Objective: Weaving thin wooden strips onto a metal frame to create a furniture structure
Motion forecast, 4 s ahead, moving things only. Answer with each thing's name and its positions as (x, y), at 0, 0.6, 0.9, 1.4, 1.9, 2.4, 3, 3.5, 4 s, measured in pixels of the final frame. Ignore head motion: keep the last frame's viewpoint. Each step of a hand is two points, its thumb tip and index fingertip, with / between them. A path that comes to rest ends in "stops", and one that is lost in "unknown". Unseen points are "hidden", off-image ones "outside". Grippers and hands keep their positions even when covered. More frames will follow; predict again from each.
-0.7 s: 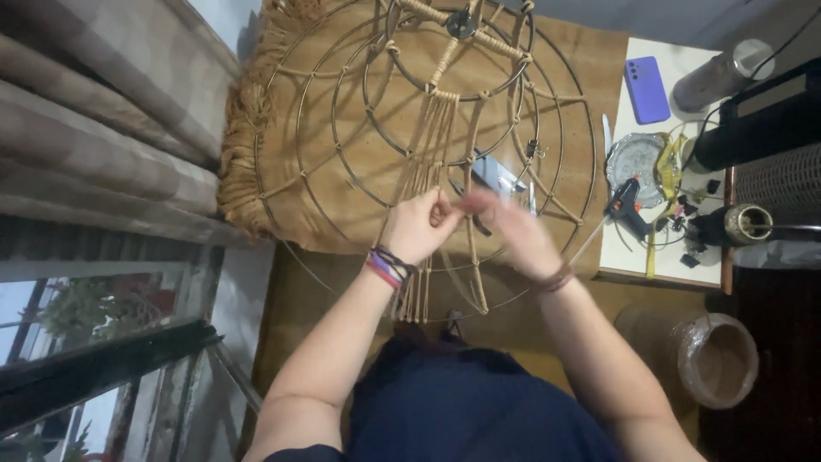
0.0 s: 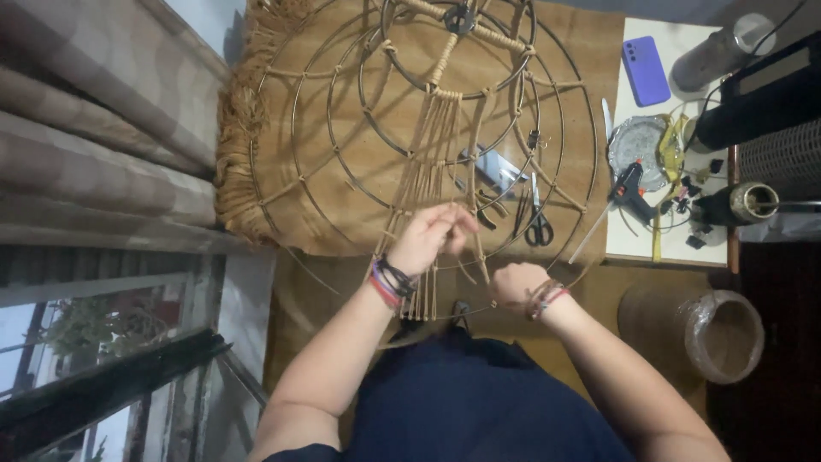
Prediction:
long thin tan weaving strip: (467, 273) (457, 276) (468, 239) (460, 262) (439, 280) (482, 256) (452, 264) (460, 91) (473, 93)
left hand: (462, 212)/(471, 218) (448, 224)/(442, 213) (449, 223)/(451, 222) (447, 233)/(444, 216) (447, 223)/(434, 210) (447, 218)/(449, 203) (433, 207)/(446, 155) (455, 152)/(455, 130) (467, 171)/(460, 128)
right hand: (490, 284)/(495, 290) (497, 214)/(475, 219) (462, 258)/(464, 260) (500, 216)/(472, 214) (525, 214)/(492, 190) (501, 214)/(470, 216) (499, 298)/(504, 299) (455, 68)/(461, 69) (483, 32)/(490, 56)

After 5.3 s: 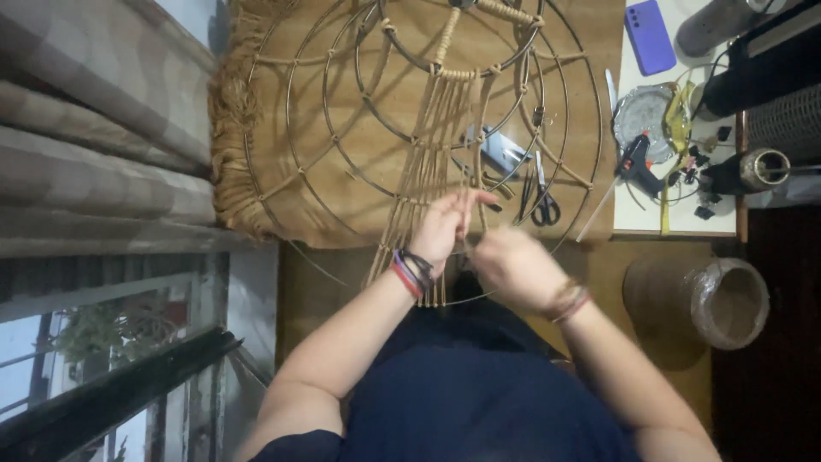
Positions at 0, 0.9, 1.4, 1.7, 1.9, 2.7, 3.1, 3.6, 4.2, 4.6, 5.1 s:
long thin tan weaving strip: (466, 234) (470, 227) (464, 226) (476, 266) (463, 255) (469, 247) (489, 225) (484, 255) (472, 254) (484, 235) (490, 246)
left hand: (471, 188)/(491, 195) (471, 207)/(458, 235) (467, 226)/(456, 239) (462, 211)/(474, 241) (475, 232)/(457, 236) (462, 211)/(454, 239) (461, 209)/(477, 200) (458, 201)/(484, 206) (456, 204)/(468, 234) (462, 210)/(450, 214) (466, 210)/(449, 213)
right hand: (484, 262)/(486, 265) (488, 231)/(477, 211) (492, 236)/(471, 207) (498, 283)/(501, 283) (506, 231)/(487, 202) (489, 256)/(478, 247) (496, 246)/(499, 199) (519, 251)/(507, 255) (499, 284)/(506, 283) (547, 213)/(518, 208) (559, 189)/(513, 187)

